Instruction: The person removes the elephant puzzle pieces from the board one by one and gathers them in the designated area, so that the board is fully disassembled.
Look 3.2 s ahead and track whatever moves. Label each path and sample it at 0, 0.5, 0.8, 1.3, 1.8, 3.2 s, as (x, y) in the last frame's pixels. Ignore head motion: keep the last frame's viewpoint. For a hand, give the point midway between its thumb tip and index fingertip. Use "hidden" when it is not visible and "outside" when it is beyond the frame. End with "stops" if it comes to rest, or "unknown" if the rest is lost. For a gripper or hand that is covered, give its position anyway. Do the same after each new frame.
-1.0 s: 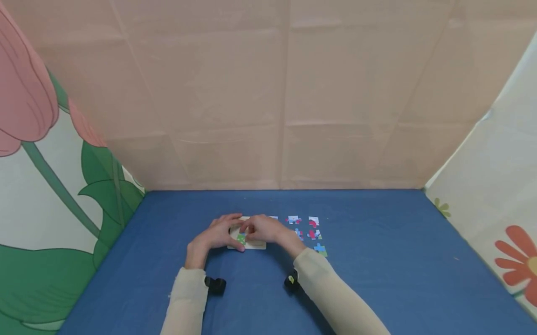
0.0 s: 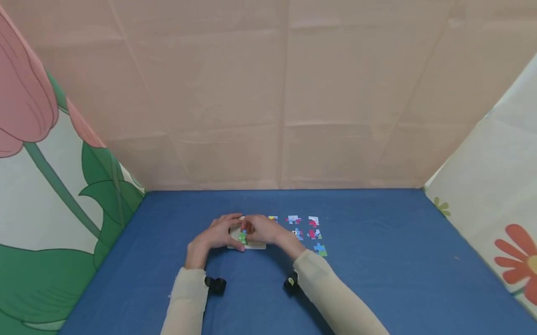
green and blue puzzle piece: hidden (245, 233) (249, 231) (256, 234) (266, 238) (278, 249)

